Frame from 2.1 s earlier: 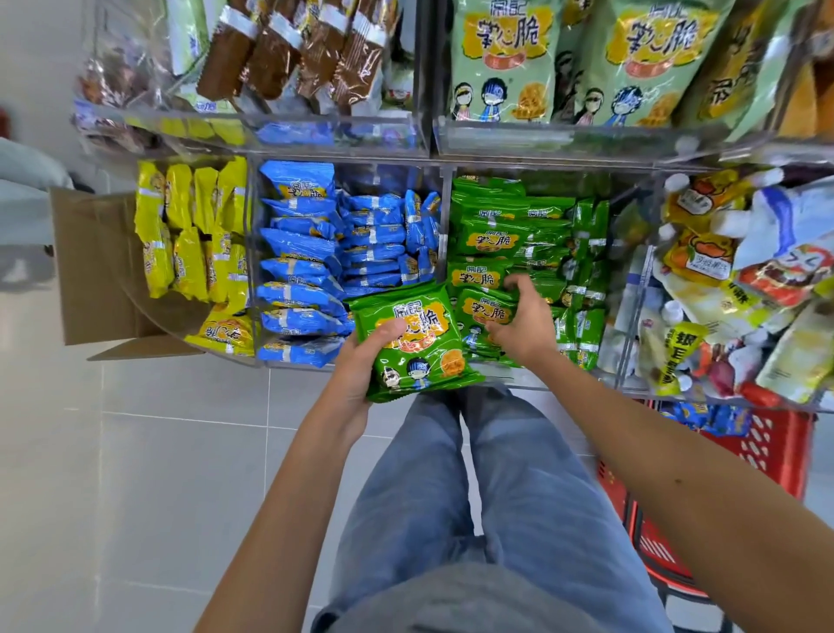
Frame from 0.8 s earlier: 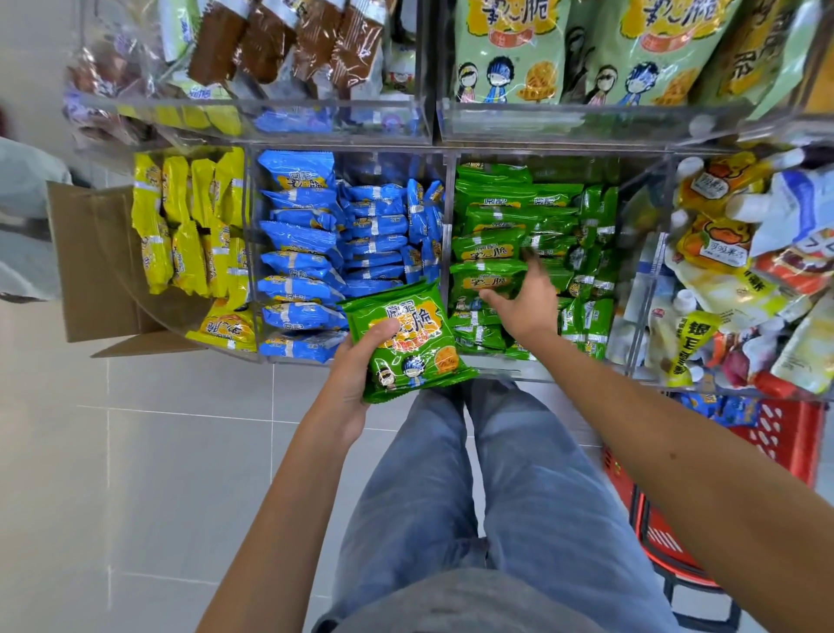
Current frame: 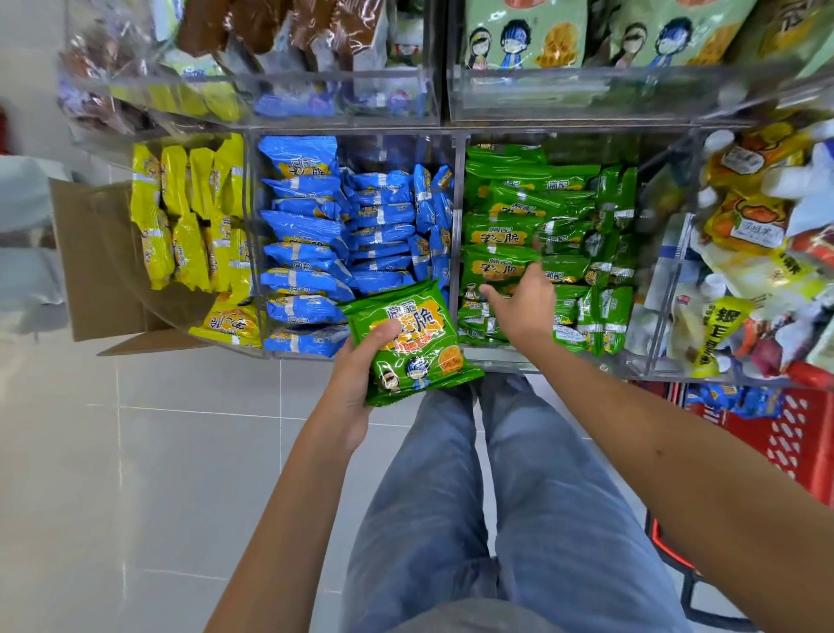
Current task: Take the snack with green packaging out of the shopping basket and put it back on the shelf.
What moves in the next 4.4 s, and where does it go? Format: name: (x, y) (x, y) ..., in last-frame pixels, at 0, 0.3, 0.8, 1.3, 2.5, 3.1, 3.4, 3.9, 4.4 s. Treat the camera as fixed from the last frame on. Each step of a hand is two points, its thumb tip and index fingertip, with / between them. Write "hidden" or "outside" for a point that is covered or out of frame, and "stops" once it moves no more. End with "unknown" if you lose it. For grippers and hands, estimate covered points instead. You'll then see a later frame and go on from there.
green snack packet: (498, 265) (497, 265) (495, 243) stops
green snack packet: (410, 339) (426, 341) (445, 333) (493, 315) (486, 264) (497, 264) stops
green snack packet: hidden hidden hidden (416, 317) (403, 321) (401, 322) (401, 326) (457, 329) (529, 300)
green snack packet: hidden hidden hidden hidden (427, 371) (428, 371) (428, 374) (424, 357) (420, 341)
left hand: (403, 327)/(404, 317) (420, 328)/(419, 316) (440, 319)/(427, 307) (437, 298)/(426, 300) (423, 309)/(399, 305) (420, 313)/(401, 306) (418, 316)/(399, 315) (422, 299)/(448, 308) (408, 322)/(403, 308)
right hand: (486, 284)/(523, 272) (493, 284)/(538, 236) (520, 271)/(545, 242) (491, 306)/(516, 278) (498, 309)/(511, 227) (496, 304)/(498, 228) (492, 307)/(506, 216) (461, 323)/(472, 312) (532, 313)/(547, 287)

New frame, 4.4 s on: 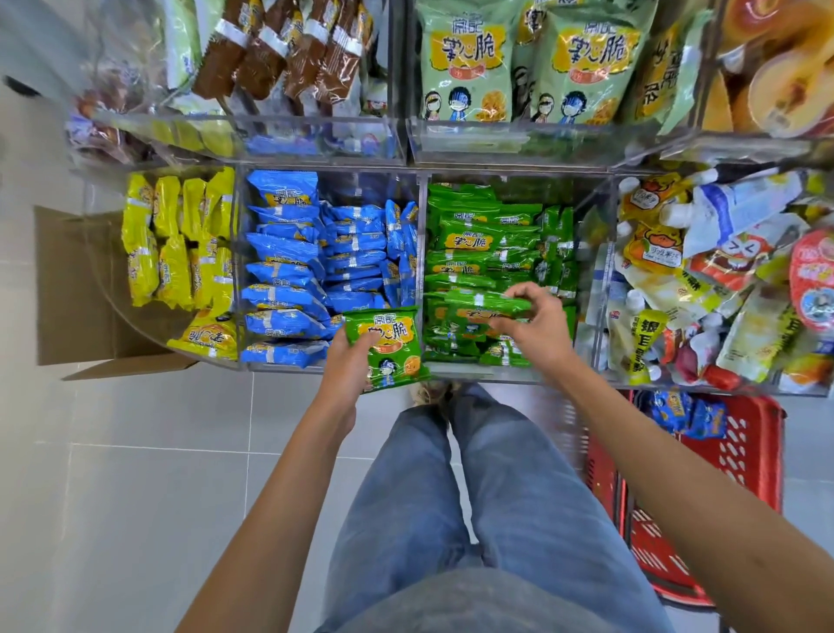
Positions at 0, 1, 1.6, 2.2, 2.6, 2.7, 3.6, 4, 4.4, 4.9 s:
green snack packet: (482, 311) (464, 301) (464, 301) (464, 301) (464, 301) (464, 301) (464, 301) (464, 301) hidden hidden
green snack packet: (387, 347) (473, 335) (463, 320) (463, 320) (463, 320) (463, 320) (463, 320) (463, 320) hidden hidden
left hand: (376, 330)/(373, 319) (459, 340)/(461, 318) (452, 353)/(442, 271) (460, 353)/(449, 272) (446, 287)/(405, 240) (439, 282)/(399, 238) (437, 281)/(407, 251) (402, 375)/(396, 359) (440, 444)/(438, 420) (745, 567)/(739, 543)
right hand: (486, 324)/(498, 301) (475, 346)/(497, 320) (453, 365)/(505, 293) (453, 364)/(478, 309) (510, 336)/(518, 275) (507, 298)/(519, 265) (486, 265)/(504, 247) (533, 358)/(530, 336) (555, 485)/(555, 463) outside

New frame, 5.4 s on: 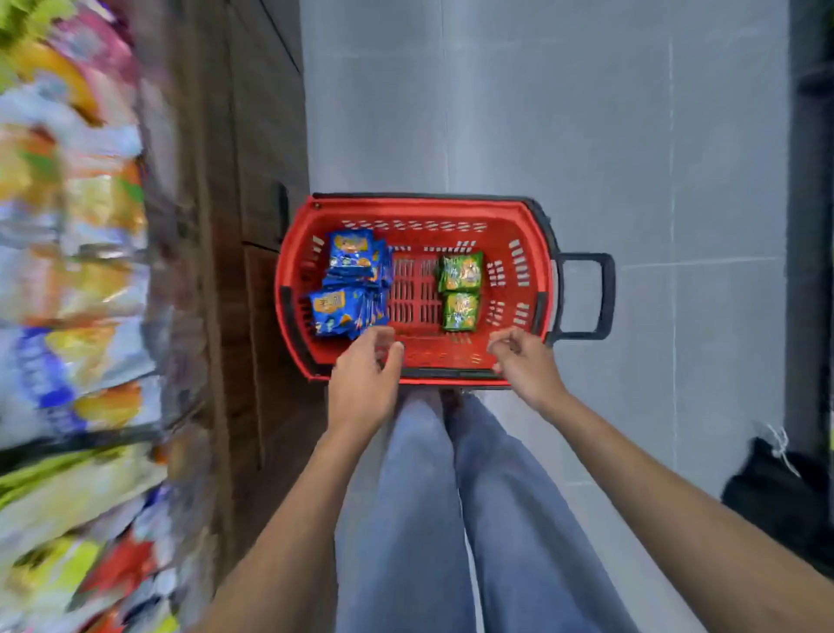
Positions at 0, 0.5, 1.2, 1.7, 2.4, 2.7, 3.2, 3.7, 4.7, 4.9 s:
green snack packet: (460, 311) (460, 309) (454, 313) (413, 304) (412, 303) (405, 302) (399, 291) (393, 290) hidden hidden
green snack packet: (461, 271) (461, 271) (461, 271) (461, 271) (460, 275) (450, 289) (422, 306) (417, 303) (415, 298) (408, 285)
green snack packet: hidden hidden hidden hidden hidden (451, 265) (451, 265) (459, 274) (438, 298) (430, 296)
left hand: (396, 345)/(394, 337) (410, 325)/(405, 320) (409, 324)/(403, 320) (411, 292)/(408, 300) (408, 293)/(409, 296) (400, 287)/(387, 292) (423, 297)/(417, 298) (417, 296)/(413, 297) (419, 296)/(416, 294) (422, 283)/(424, 292)
right hand: (488, 345)/(483, 342) (450, 311)/(485, 305) (449, 309)/(469, 309) (442, 290)/(440, 294) (458, 280)/(475, 281) (450, 291)/(458, 282) (429, 293)/(433, 288) (456, 274)/(479, 279) (439, 306)/(449, 288) (433, 301)/(440, 278)

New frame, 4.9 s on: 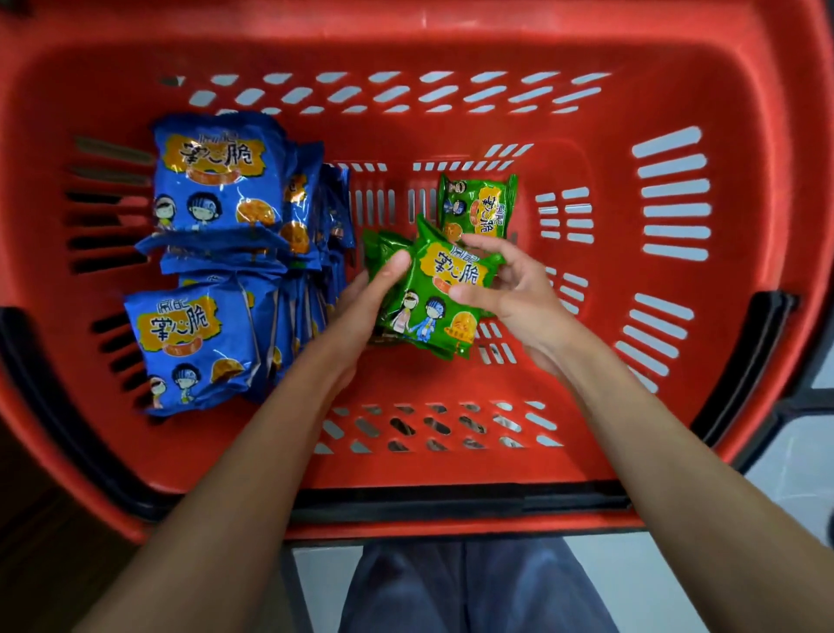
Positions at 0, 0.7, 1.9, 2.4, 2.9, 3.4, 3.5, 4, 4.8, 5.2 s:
green snack packet: (384, 256) (359, 249) hidden hidden hidden hidden hidden hidden hidden hidden
green snack packet: (439, 292) (415, 272) (378, 216) (366, 213) hidden hidden hidden hidden hidden hidden
green snack packet: hidden (491, 278) (445, 273) (433, 270) (428, 281) (415, 290) (406, 308) hidden hidden hidden
green snack packet: (476, 209) (476, 209) (476, 209) (476, 209) (478, 204) (501, 227) (517, 238) hidden hidden hidden
left hand: (418, 254)/(419, 264) (412, 264)/(391, 257) (442, 243)/(452, 250) (458, 262)/(393, 236) (431, 284)/(411, 261) (409, 299)/(400, 275) (413, 315)/(391, 285) unknown
right hand: (443, 294)/(457, 236) (467, 278)/(522, 279) (451, 262)/(441, 233) (446, 264)/(430, 249) (458, 212)/(522, 219) (487, 227)/(528, 228) (501, 239)/(545, 228) unknown

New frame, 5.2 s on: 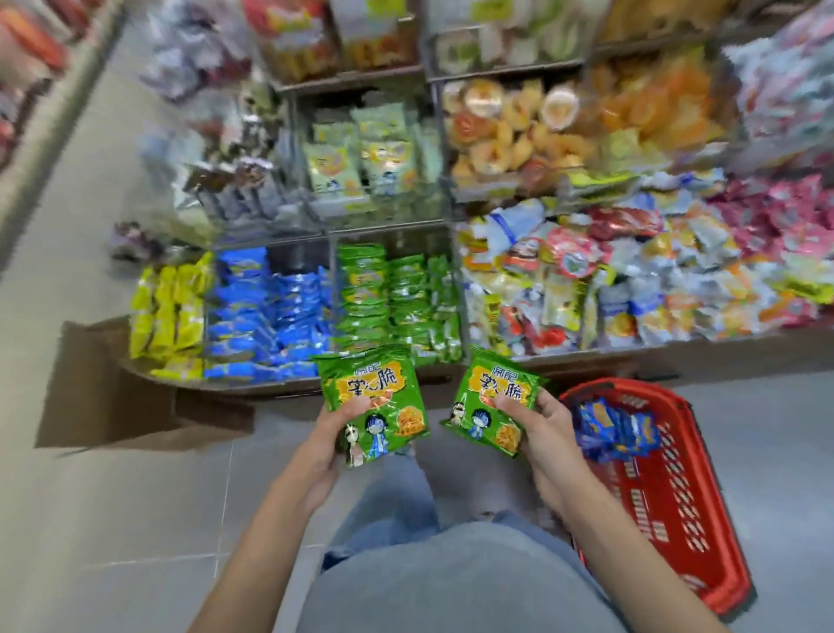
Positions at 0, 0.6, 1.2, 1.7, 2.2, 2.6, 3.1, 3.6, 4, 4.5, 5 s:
green snack packet: hidden hidden hidden hidden hidden hidden hidden hidden hidden (294, 182) (303, 222)
green snack packet: hidden hidden hidden hidden (310, 222) (313, 233) (312, 238) (315, 244) (328, 243) (355, 240) (402, 264)
green snack packet: (374, 403) (320, 283) (333, 254) (334, 243) (359, 245) (407, 265) (416, 262) (411, 265) (392, 233) stops
green snack packet: (493, 402) (420, 248) (407, 249) (397, 232) stops
left hand: (378, 413)/(381, 385) (314, 273)/(329, 294) (331, 235)/(340, 277) (335, 223)/(341, 264) (333, 223)/(339, 257) (329, 256)/(321, 265) (325, 256)/(323, 277) (335, 264)/(328, 279) (348, 259)/(341, 271) (329, 252)/(329, 280) (327, 283)/(306, 300)
right hand: (490, 402)/(496, 386) (422, 263)/(429, 249) (414, 255)/(419, 247) (393, 244)/(390, 251) (365, 252)/(372, 246) (406, 274)/(414, 265) (416, 267)/(429, 265) (404, 272)/(427, 270) (368, 259)/(367, 263) (379, 266)/(379, 266) (412, 287)/(429, 277)

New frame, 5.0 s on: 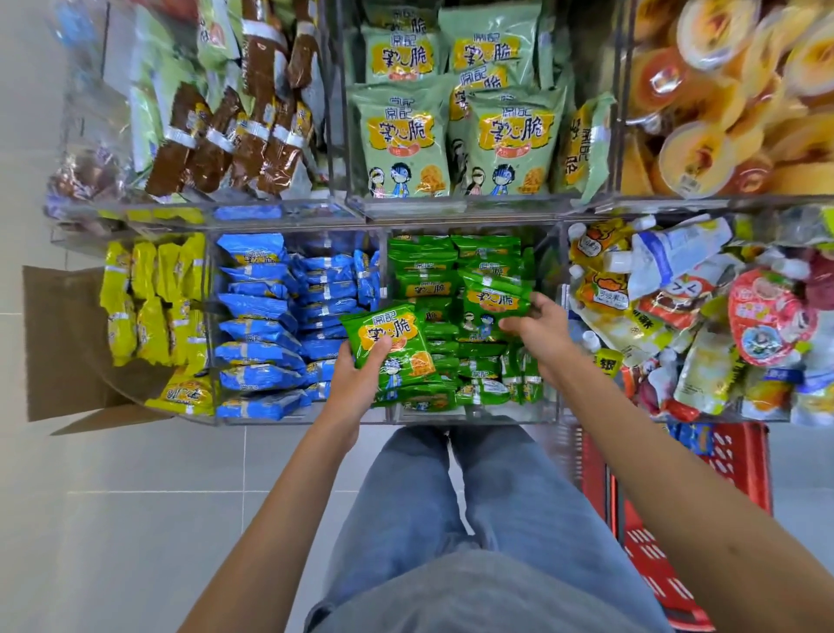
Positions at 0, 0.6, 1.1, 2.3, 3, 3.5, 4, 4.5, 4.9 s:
green snack packet: hidden hidden hidden (408, 358) (410, 363) (474, 353) (515, 331) (486, 337) (488, 333)
green snack packet: (390, 347) (380, 351) (392, 359) (496, 315) (482, 297) stops
green snack packet: (495, 307) (488, 288) (490, 291) (493, 281) stops
left hand: (385, 331)/(349, 331) (376, 337)/(334, 341) (388, 342)/(347, 346) (369, 339)/(366, 339) (374, 349)/(392, 353) (443, 334)/(439, 315) (460, 375)/(427, 320) stops
right hand: (498, 327)/(517, 300) (495, 297)/(519, 286) (485, 304)/(516, 297) (508, 317)/(521, 302) (502, 318)/(524, 311) (481, 357)/(486, 339) (522, 324)/(531, 323) (480, 344)/(515, 317) (489, 343)/(511, 307)

